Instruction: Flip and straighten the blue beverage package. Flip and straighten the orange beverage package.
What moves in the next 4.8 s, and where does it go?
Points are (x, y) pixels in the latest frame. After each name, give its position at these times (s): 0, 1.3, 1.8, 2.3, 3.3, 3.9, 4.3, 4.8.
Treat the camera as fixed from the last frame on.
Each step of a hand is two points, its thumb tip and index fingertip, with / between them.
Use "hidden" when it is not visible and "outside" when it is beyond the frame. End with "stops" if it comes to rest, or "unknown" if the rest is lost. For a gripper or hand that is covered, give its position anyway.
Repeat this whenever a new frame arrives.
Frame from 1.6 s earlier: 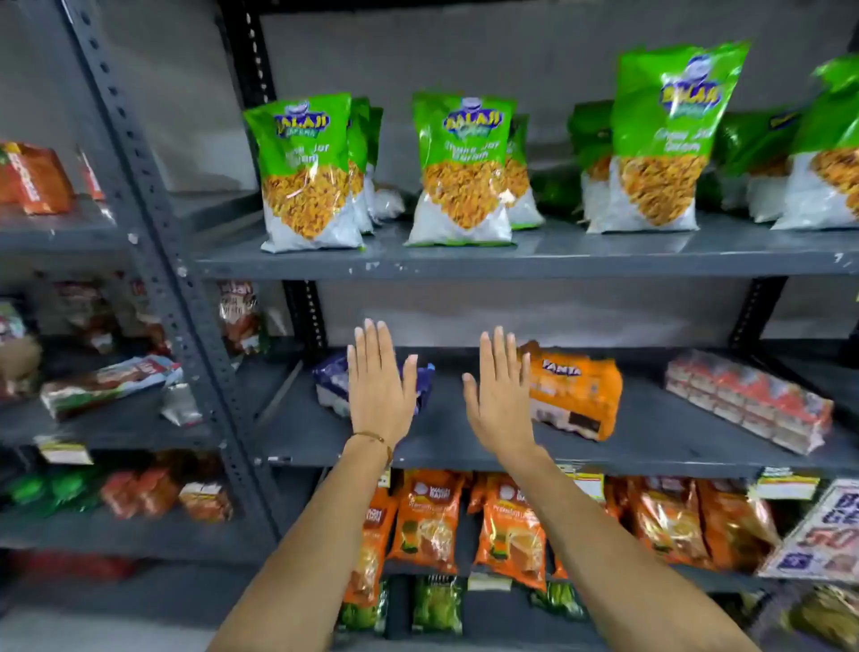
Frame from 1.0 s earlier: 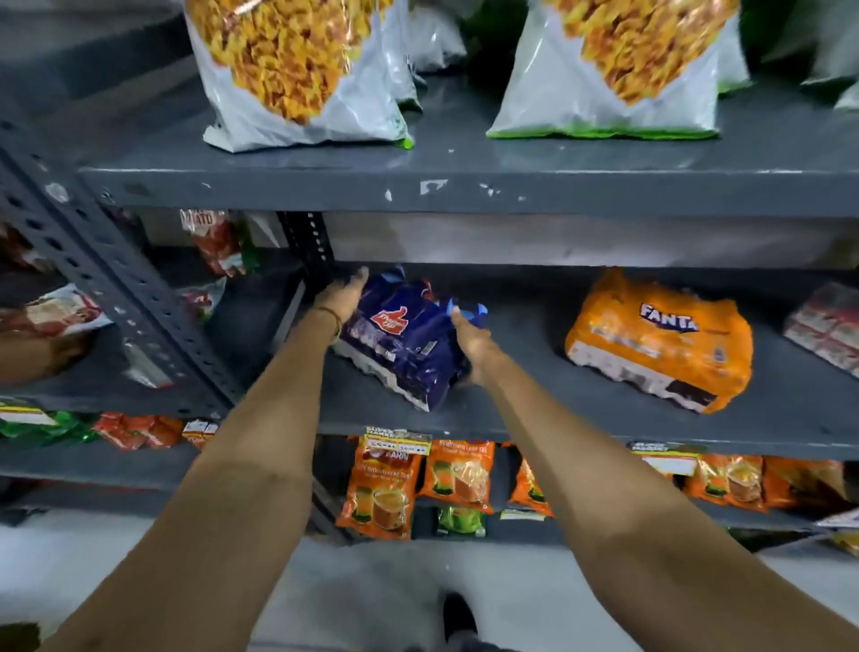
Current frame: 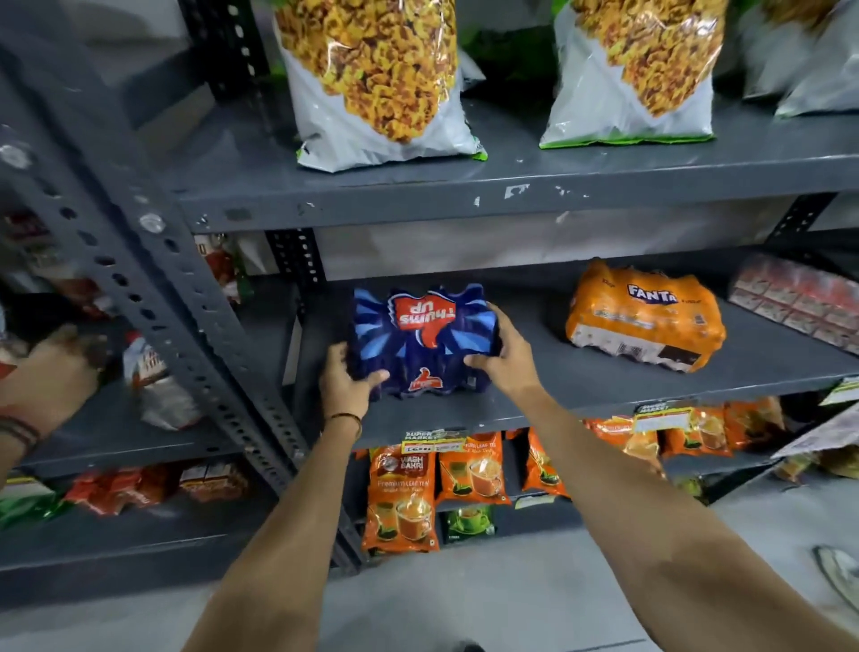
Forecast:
blue Thums Up bottle pack: (424, 340) (428, 350) (421, 354) (425, 348) (413, 364) (396, 369) stops
orange Fanta bottle pack: (646, 316) (646, 316) (646, 316) (646, 316) (646, 316) (640, 315) (619, 321) (601, 324)
left hand: (388, 379)/(357, 353) (366, 356)/(382, 371) (335, 344)/(340, 363) (375, 296)/(377, 306) (344, 332)/(342, 353) (479, 267)/(456, 255) (617, 248)/(598, 270) (603, 272)/(593, 280)
right hand: (466, 362)/(485, 310) (418, 273)/(423, 297) (383, 279)/(397, 293) (458, 349)/(474, 298) (460, 331)/(459, 326) (624, 288)/(631, 298) (724, 277)/(727, 304) (707, 263)/(695, 292)

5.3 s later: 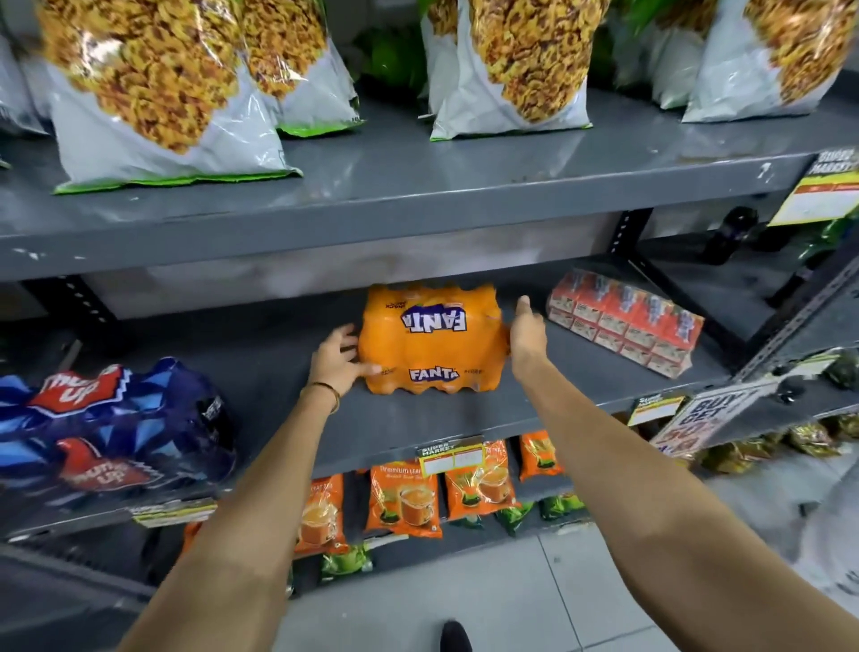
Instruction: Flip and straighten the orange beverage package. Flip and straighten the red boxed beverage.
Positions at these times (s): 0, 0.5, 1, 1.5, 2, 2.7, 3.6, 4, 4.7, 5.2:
orange Fanta bottle pack: (434, 339) (431, 340) (425, 349) (424, 350) (440, 350) (431, 346) (431, 378) (437, 372) stops
red juice carton multipack: (624, 321) (624, 321) (624, 321) (624, 321) (624, 321) (624, 321) (624, 321) (624, 321) (612, 324) (604, 326)
left hand: (380, 376)/(355, 335) (359, 271)/(380, 300) (358, 300)/(372, 316) (430, 268)/(412, 252) (406, 287)/(407, 275) (390, 313)/(365, 303) (372, 344)/(350, 334) (407, 307)/(367, 282) (613, 255)/(579, 270) (592, 250)/(574, 286)
right hand: (525, 297)/(522, 315) (489, 272)/(481, 309) (470, 298)/(463, 308) (413, 344)/(446, 325) (463, 337)/(459, 314) (485, 300)/(504, 291) (488, 332)/(496, 325) (551, 314)/(557, 317) (702, 293)/(682, 314) (690, 272)/(657, 315)

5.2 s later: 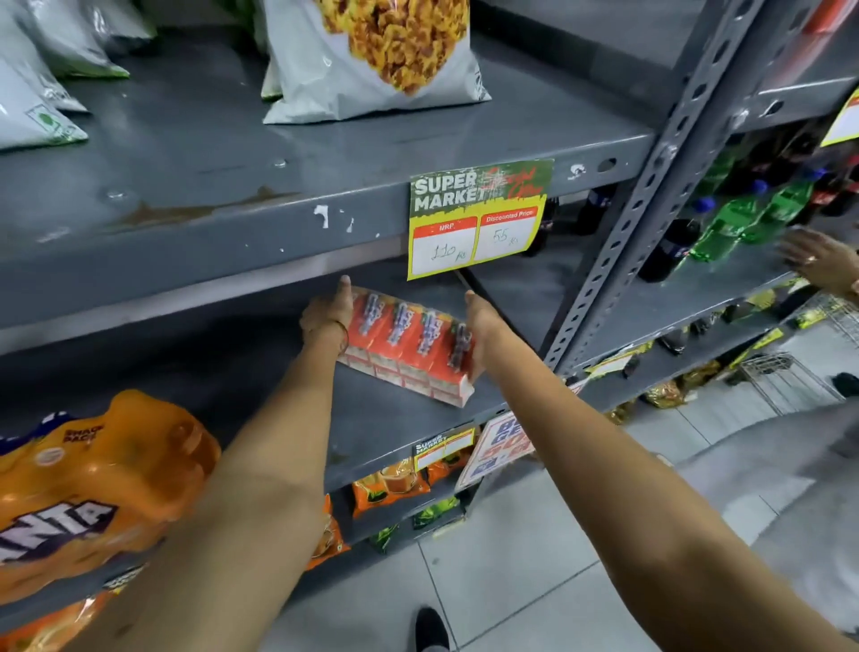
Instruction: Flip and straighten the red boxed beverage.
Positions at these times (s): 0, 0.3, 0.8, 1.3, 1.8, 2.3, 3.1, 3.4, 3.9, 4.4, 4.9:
red juice carton multipack: (405, 344) (382, 334) (387, 351) (379, 357) (376, 360) (388, 364) (383, 360) (387, 360) (411, 370) (418, 374) (422, 374)
left hand: (347, 270)/(347, 309) (287, 305)/(300, 324) (299, 306)/(315, 328) (302, 343)/(334, 373) (349, 299)/(330, 300) (368, 306)/(365, 294) (303, 360)/(265, 336) (316, 362)/(310, 361) (354, 388)/(344, 381) (366, 398)/(349, 388) (366, 398)/(328, 390)
right hand: (462, 286)/(448, 332) (465, 301)/(459, 303) (454, 329)/(447, 339) (642, 258)/(616, 267) (376, 393)/(399, 371) (405, 397)/(401, 375) (445, 325)/(473, 323) (457, 330)/(455, 338) (496, 341)/(489, 342) (503, 343)/(496, 348) (497, 343)/(509, 334)

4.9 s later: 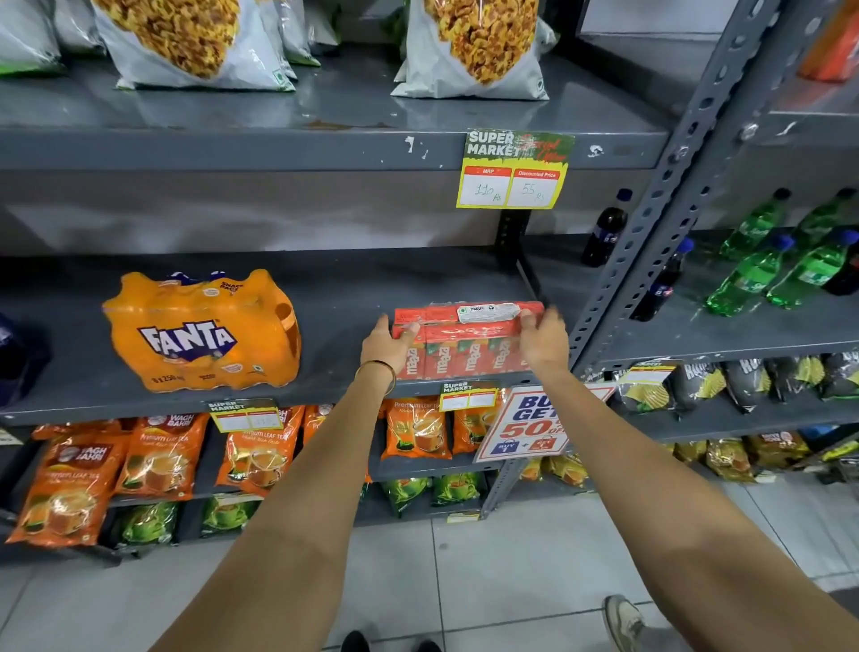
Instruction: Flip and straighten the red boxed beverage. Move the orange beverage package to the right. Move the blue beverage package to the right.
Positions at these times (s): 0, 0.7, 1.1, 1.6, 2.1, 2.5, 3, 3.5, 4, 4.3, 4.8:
blue Thums Up bottle pack: (16, 360) (16, 360) (16, 360) (16, 360) (16, 360) (16, 360) (16, 360) (16, 360) (111, 339) (114, 340) (129, 339)
orange Fanta bottle pack: (203, 332) (209, 332) (207, 333) (221, 332) (219, 333) (213, 335) (194, 338) stops
red juice carton multipack: (466, 340) (524, 337) stops
left hand: (413, 322)/(387, 315) (112, 288)/(89, 281) (95, 294)/(143, 318) (113, 295)/(155, 316) (116, 293)/(157, 320) (109, 294)/(152, 321) (45, 284)/(78, 291) outside outside outside outside
right hand: (530, 310)/(545, 310) (250, 296)/(298, 295) (238, 288)/(277, 305) (260, 291)/(293, 311) (263, 293)/(294, 309) (257, 294)/(286, 311) (197, 272)/(257, 264) outside outside outside outside

